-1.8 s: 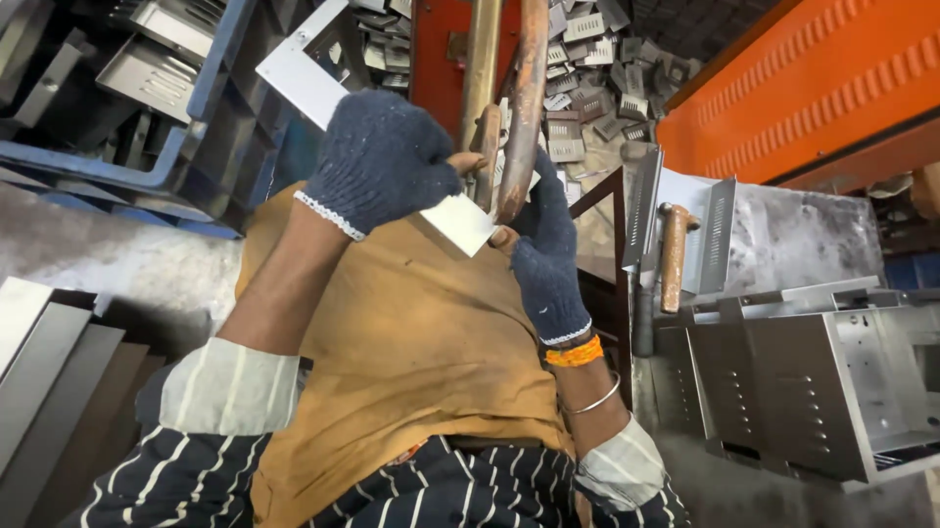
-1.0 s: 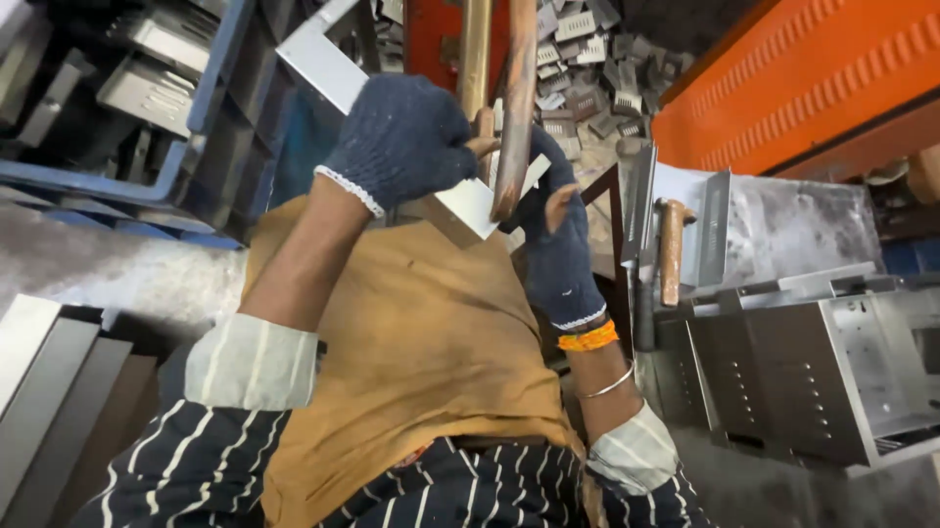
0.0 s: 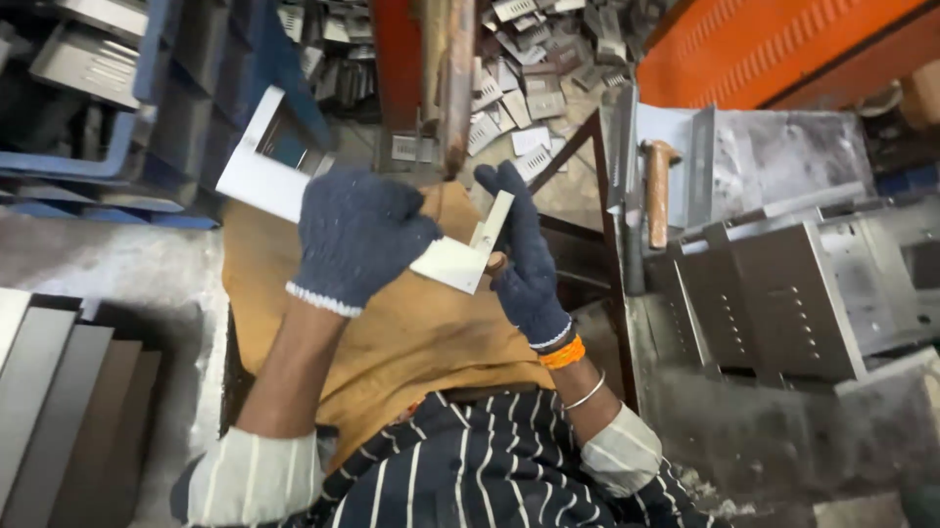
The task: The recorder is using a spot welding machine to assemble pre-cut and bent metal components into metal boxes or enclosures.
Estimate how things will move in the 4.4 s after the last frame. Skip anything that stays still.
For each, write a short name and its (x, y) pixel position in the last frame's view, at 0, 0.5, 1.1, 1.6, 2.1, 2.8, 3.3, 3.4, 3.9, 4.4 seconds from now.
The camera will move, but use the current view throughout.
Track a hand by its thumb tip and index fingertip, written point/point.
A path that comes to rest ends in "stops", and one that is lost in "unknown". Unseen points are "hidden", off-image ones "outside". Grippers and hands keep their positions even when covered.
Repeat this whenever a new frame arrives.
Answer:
vented sheet-metal enclosure: (367, 220) (618, 312) (905, 293) (921, 305) (834, 268) stops
bent sheet-metal chassis with holes: (10, 323) (10, 323) (10, 323) (10, 323) (10, 323) outside outside outside (336, 228) (294, 203)
small louvered metal panel: (88, 63) (88, 63) (88, 63) (88, 63) (88, 63) (88, 63) (88, 63) (88, 63) (97, 57) (53, 51)
left hand: (435, 216)/(411, 222) (702, 343)/(651, 348) (768, 395)/(806, 358) (718, 362)/(733, 333) (491, 265)/(495, 266) (61, 336)/outside (88, 354)/(25, 308) (136, 341)/(110, 273) (135, 79)/(101, 66) (113, 79)/(47, 77)
right hand: (491, 262)/(510, 167) (767, 219)/(693, 258) outside outside (492, 288)/(482, 285) (263, 327)/(251, 317) (110, 353)/outside (159, 331)/(31, 256) (397, 273)/(407, 238) (371, 269)/(400, 228)

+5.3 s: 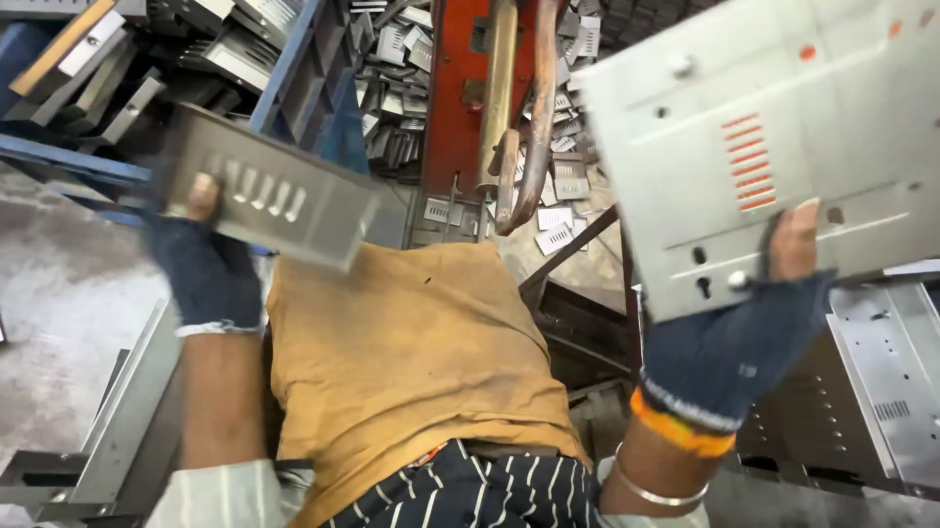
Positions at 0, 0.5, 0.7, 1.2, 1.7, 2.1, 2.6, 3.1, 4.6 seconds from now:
bent sheet-metal chassis with holes: (778, 139) (572, 190) (557, 197) (569, 208) (578, 203) (584, 156) (584, 120) (575, 122) (608, 149)
small louvered metal panel: (269, 188) (365, 261) (370, 271) (462, 267) (464, 245) (465, 194) (471, 167) (471, 165) (549, 259)
left hand: (214, 189)/(166, 154) (306, 250)/(341, 221) (277, 263)/(354, 213) (429, 209)/(462, 246) (437, 195)/(486, 191) (505, 234)/(442, 158) (511, 195)/(441, 138) (507, 199)/(452, 144) (490, 207)/(510, 194)
right hand: (720, 236)/(804, 194) (588, 235)/(582, 201) (573, 247)/(569, 220) (558, 270)/(573, 241) (559, 269)/(570, 240) (566, 217)/(568, 191) (569, 185)/(580, 157) (567, 183)/(582, 155) (627, 202)/(624, 172)

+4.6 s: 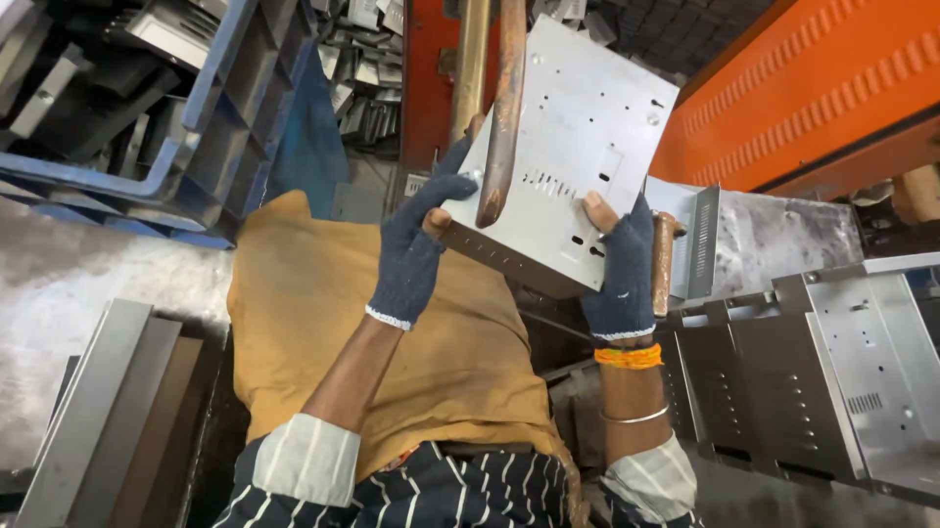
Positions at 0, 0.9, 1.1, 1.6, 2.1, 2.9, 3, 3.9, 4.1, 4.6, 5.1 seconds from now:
bent sheet-metal chassis with holes: (566, 154) (565, 125) (554, 117) (542, 109) (495, 116) (479, 107) (516, 117) (541, 136) (507, 202) (577, 202) (583, 201)
small louvered metal panel: (514, 261) (537, 240) (547, 241) (545, 235) (486, 247) (457, 232) (502, 239) (501, 247) (458, 246) (466, 205) (463, 213)
left hand: (445, 208)/(470, 191) (461, 238)/(475, 184) (519, 257)/(478, 172) (503, 240)/(454, 165) (435, 246)/(404, 169) (396, 225)/(384, 171) (449, 242)/(424, 161) (456, 240)/(418, 205) (441, 207)/(400, 169) (474, 226)/(448, 131) (471, 231)/(459, 169)
right hand: (595, 201)/(593, 164) (611, 163)/(605, 123) (607, 152)/(597, 122) (591, 148)/(574, 123) (550, 161)/(551, 116) (540, 148)/(533, 116) (568, 152)/(559, 126) (576, 193)/(562, 181) (556, 212)/(597, 173) (527, 171)/(541, 198) (524, 185)/(544, 204)

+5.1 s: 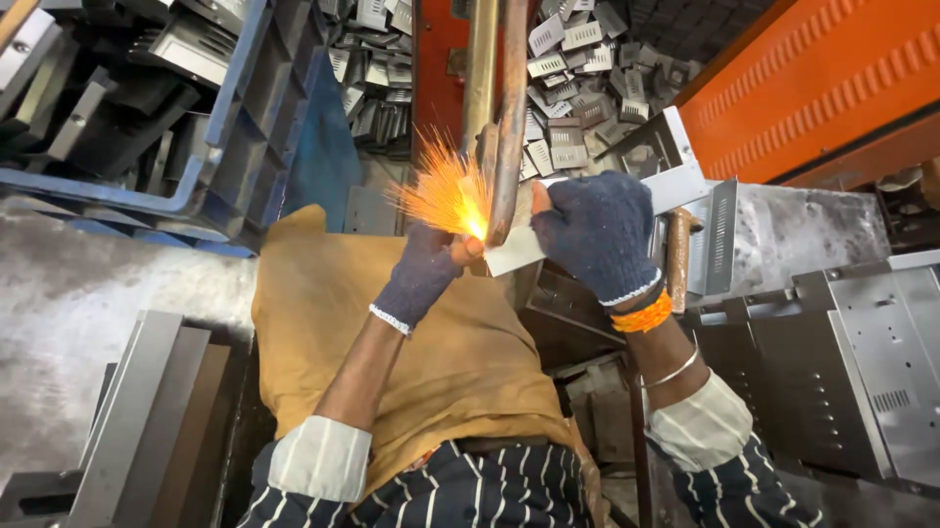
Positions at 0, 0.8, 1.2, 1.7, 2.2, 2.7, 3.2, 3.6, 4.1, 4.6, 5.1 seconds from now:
bent sheet-metal chassis with holes: (595, 213) (528, 283) (384, 280) (396, 169) (395, 177) (394, 172) (403, 160) (412, 157) (403, 243) (817, 412) outside
small louvered metal panel: (473, 227) (431, 286) (495, 302) (512, 225) (510, 228) (512, 229) (520, 217) (517, 219) (528, 267) outside (917, 392)
left hand: (482, 244)/(468, 181) (330, 270)/(371, 239) (456, 263)/(431, 287) (475, 213)/(457, 201) (469, 170)/(438, 180) (462, 194)/(442, 181) (467, 174)/(447, 166) (482, 161)/(456, 163) (476, 223)/(444, 239) outside/(938, 510) (734, 381)/(744, 338)
right hand: (534, 199)/(555, 217) (523, 252)/(528, 279) (577, 265)/(580, 242) (492, 255)/(523, 180) (493, 247)/(521, 186) (494, 250)/(522, 187) (537, 202)/(541, 155) (584, 210)/(538, 158) (562, 251)/(555, 202) outside (871, 354)/outside

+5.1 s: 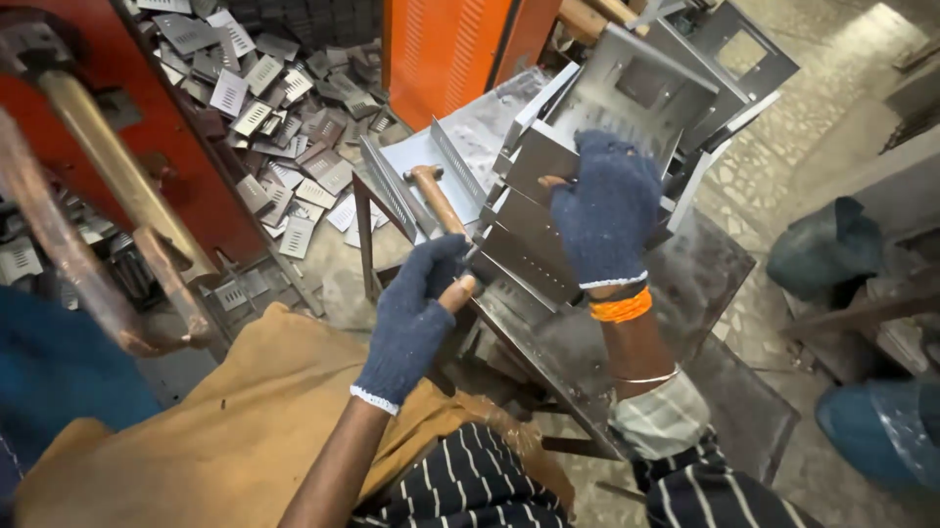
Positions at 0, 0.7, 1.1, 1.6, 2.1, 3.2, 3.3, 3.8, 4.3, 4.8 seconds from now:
bent sheet-metal chassis with holes: (609, 147) (613, 146) (613, 146) (585, 123) (582, 136) (613, 117) (612, 116) (660, 89) outside outside
small louvered metal panel: (580, 191) (590, 195) (590, 195) (559, 185) (547, 194) (589, 175) (592, 173) (637, 145) outside outside
left hand: (468, 284)/(457, 244) (494, 294)/(488, 268) (504, 250)/(486, 194) (473, 162)/(478, 159) (443, 109)/(472, 116) (495, 91)/(505, 104) (497, 82)/(505, 100) (503, 25)/(510, 51) outside (659, 11)/outside
right hand: (546, 185)/(584, 164) (633, 319)/(640, 306) (695, 230)/(689, 214) (663, 172)/(644, 199) (668, 221)/(669, 200) (706, 158)/(669, 190) (697, 153)/(673, 193) (748, 128)/(709, 173) outside/(918, 11) outside

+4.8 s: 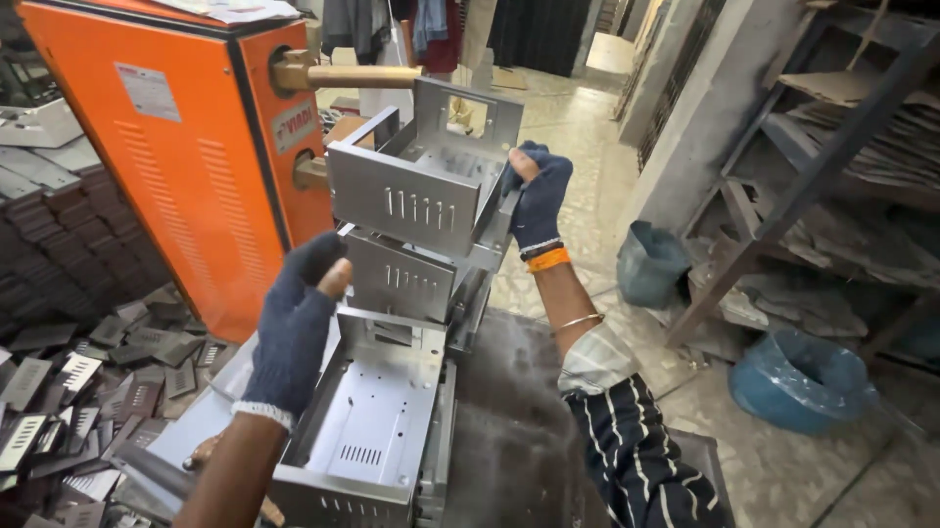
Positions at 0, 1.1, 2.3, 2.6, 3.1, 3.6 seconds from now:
vented sheet-metal enclosure: (364, 422) (364, 422) (366, 447) (390, 349) (441, 113) (448, 148)
bent sheet-metal chassis with holes: (429, 169) (442, 194) stops
small louvered metal panel: (404, 202) (415, 236) stops
left hand: (342, 270)/(336, 242) (388, 421)/(368, 434) (336, 483)/(324, 524) (339, 447)/(313, 444) (418, 229)/(411, 104) (415, 314)/(429, 227)
right hand: (514, 153)/(512, 181) (508, 282)/(499, 278) (444, 432)/(445, 429) (517, 340)/(513, 354) (545, 64)/(537, 95) (524, 140)/(525, 167)

